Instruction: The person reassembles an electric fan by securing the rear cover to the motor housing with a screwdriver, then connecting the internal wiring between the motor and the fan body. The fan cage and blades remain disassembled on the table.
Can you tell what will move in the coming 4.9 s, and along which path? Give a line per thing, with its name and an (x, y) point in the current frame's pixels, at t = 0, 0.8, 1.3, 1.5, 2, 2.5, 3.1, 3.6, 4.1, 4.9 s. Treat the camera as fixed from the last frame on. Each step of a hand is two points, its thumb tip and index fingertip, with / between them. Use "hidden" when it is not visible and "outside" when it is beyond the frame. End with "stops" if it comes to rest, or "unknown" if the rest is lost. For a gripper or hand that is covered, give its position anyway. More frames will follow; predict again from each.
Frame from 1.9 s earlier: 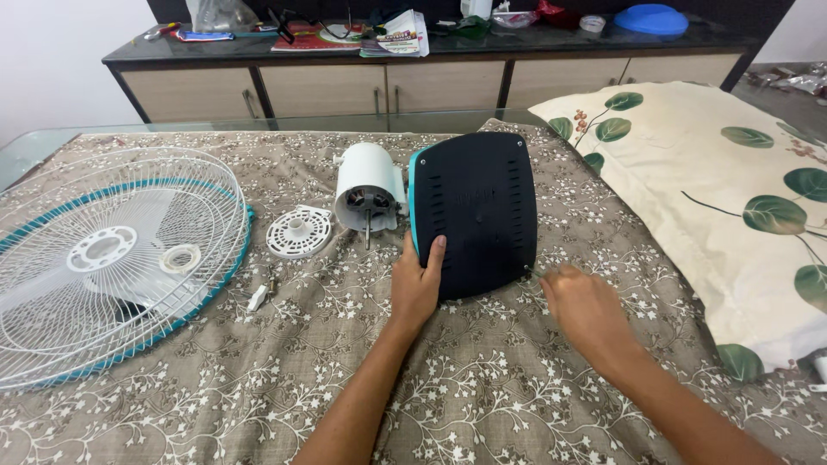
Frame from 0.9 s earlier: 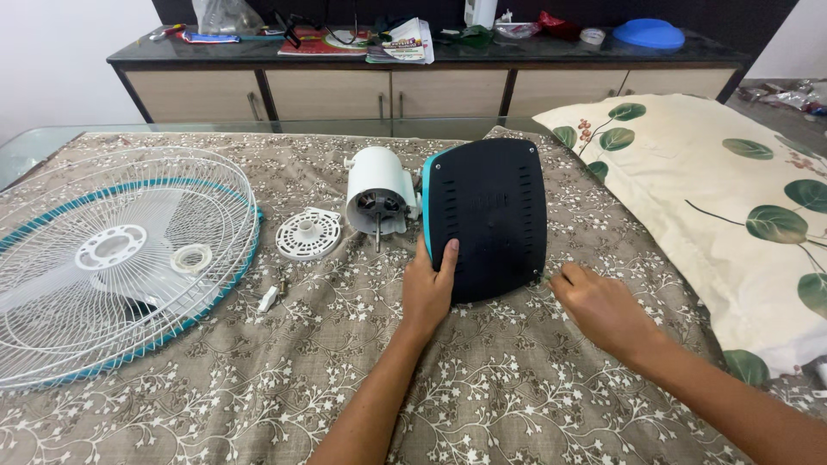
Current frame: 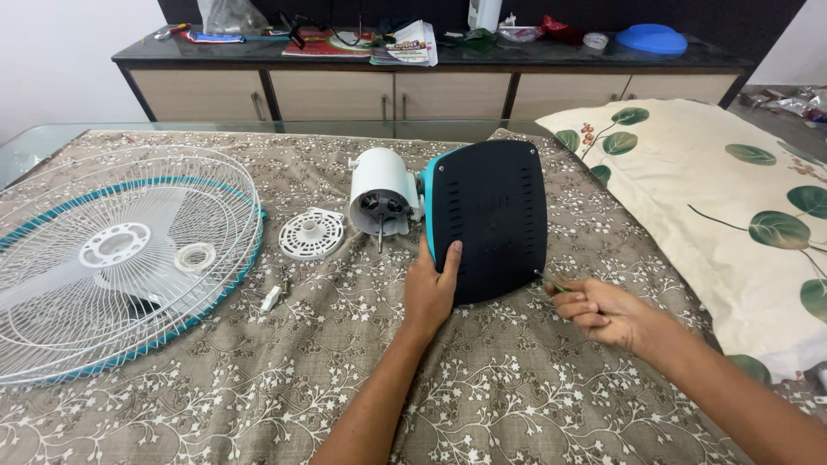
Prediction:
green-handled screwdriver: (558, 287) (642, 266) (629, 272) (628, 273) (502, 303) (485, 301) (482, 298) (481, 305) (493, 321) (488, 316)
left hand: (455, 243)/(443, 238) (444, 240)/(442, 237) (432, 240)/(436, 243) (435, 240)/(439, 240) (448, 244)/(447, 253) (446, 242)/(447, 254) (447, 243)/(447, 253) (446, 243)/(448, 252) (448, 243)/(446, 248) (447, 242)/(446, 256)
right hand: (561, 282)/(552, 287) (623, 276)/(623, 269) (618, 287)/(620, 282) (617, 282)/(623, 279) (479, 307)/(473, 298) (466, 303)/(462, 292) (464, 298)/(468, 291) (477, 316)/(486, 306) (491, 327)/(495, 315) (486, 323)/(486, 307)

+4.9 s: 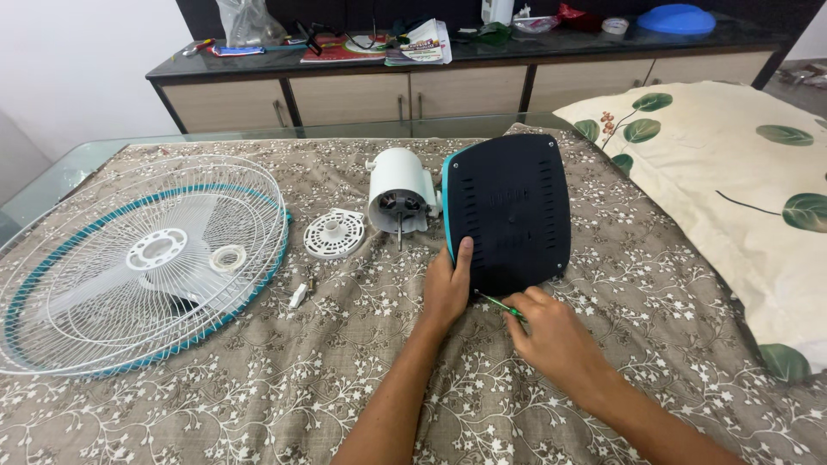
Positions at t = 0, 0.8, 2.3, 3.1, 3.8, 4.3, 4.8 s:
green-handled screwdriver: (509, 310) (488, 300) (499, 320) (484, 301) (498, 316) (499, 307) (480, 300)
right hand: (507, 316)/(507, 301) (495, 306)/(504, 303) (486, 311)/(493, 315) (503, 318)/(500, 307) (489, 295)/(486, 313) (497, 315)/(498, 312) (486, 306)/(492, 317)

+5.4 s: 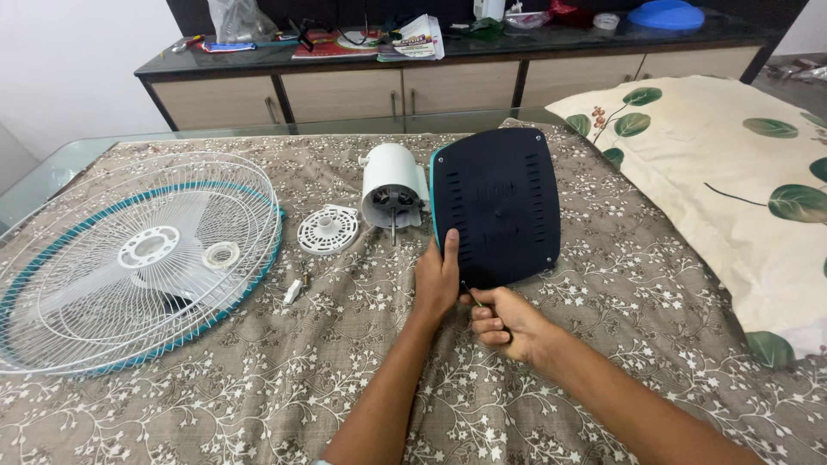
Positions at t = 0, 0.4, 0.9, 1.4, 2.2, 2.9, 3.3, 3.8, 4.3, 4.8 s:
teal fan base with black bottom plate: (495, 209) (495, 210) (493, 208) (494, 209) (482, 216) (525, 213) (554, 199) (571, 180) (570, 183) (565, 191)
green-handled screwdriver: (488, 311) (482, 296) (479, 294) (476, 291) (647, 216) (677, 249) stops
left hand: (451, 232)/(452, 243) (452, 232)/(452, 241) (450, 232)/(450, 246) (451, 235)/(449, 240) (449, 235)/(452, 238) (499, 249)/(485, 235) (521, 254)/(531, 233) (437, 226)/(443, 221) (423, 192)/(416, 209) (399, 174)/(408, 200)
right hand: (475, 291)/(467, 301) (477, 301)/(482, 294) (484, 300)/(481, 299) (475, 290)/(480, 295) (647, 220)/(649, 205) (528, 283)/(561, 220) (531, 285)/(586, 203) (588, 235)/(621, 197) (584, 237)/(611, 213) (577, 246)/(623, 197)

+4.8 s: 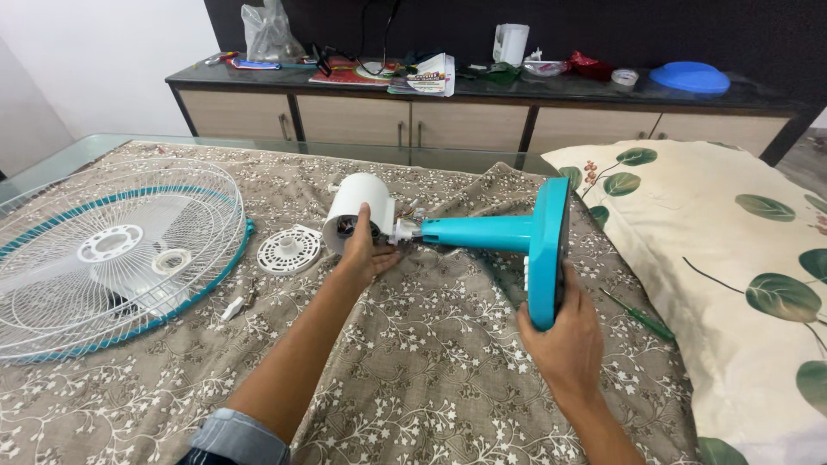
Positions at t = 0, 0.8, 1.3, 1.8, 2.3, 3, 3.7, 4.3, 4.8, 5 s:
teal fan base with black bottom plate: (532, 242) (538, 240) (576, 262) (568, 279) (562, 286) stops
white fan motor housing: (360, 212) (365, 209) (346, 230) (343, 273) (336, 278) (324, 272) stops
left hand: (365, 204)/(379, 230) (352, 198)/(357, 204) (317, 214)/(327, 223) (312, 278)/(335, 285) (390, 309)/(393, 315) (371, 283)/(398, 282) (374, 282)/(395, 277) (370, 277)/(400, 272) (371, 274)/(406, 277) (379, 277)/(406, 280)
right hand: (521, 304)/(574, 259) (529, 299)/(576, 259) (588, 298)/(638, 279) (587, 314)/(649, 265) (543, 331)/(537, 327) (474, 353)/(473, 340) (455, 360)/(457, 349) (412, 264)/(412, 241) (384, 294)/(384, 283) (386, 292)/(387, 283)

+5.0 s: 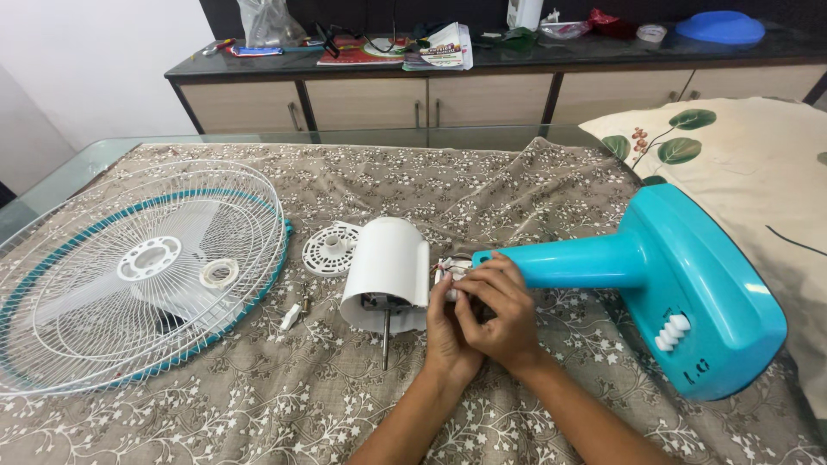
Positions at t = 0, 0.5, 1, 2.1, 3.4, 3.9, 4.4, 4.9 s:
left hand: (443, 277)/(470, 278) (445, 283)/(470, 274) (441, 280)/(468, 271) (443, 275)/(475, 275) (450, 280)/(471, 279) (451, 280)/(469, 279) (452, 278)/(474, 271) (462, 287)/(492, 303)
right hand: (460, 295)/(460, 285) (459, 286)/(456, 260) (457, 285)/(454, 268) (460, 278)/(467, 272) (468, 285)/(469, 275) (468, 283)/(468, 272) stops

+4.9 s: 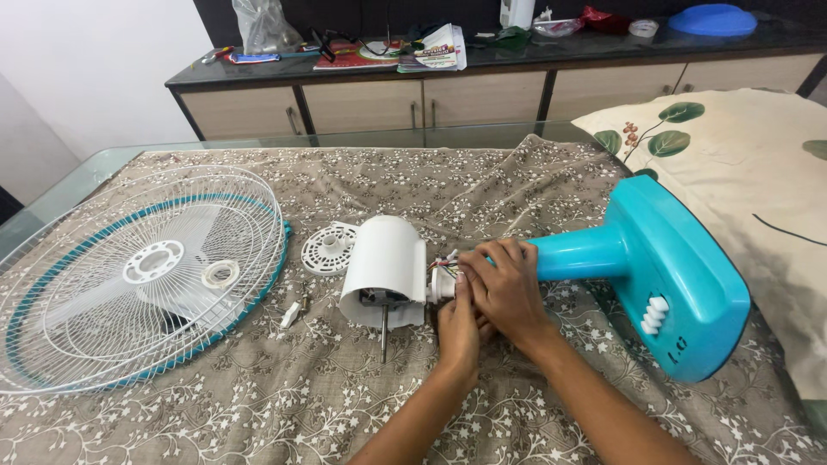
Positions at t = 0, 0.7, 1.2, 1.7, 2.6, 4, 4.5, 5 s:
left hand: (458, 279)/(488, 294) (454, 275)/(448, 264) (453, 266)/(452, 254) (455, 263)/(452, 259) (455, 258)/(448, 255) (452, 262)/(449, 257) (452, 265)/(451, 261) (454, 269)/(452, 263)

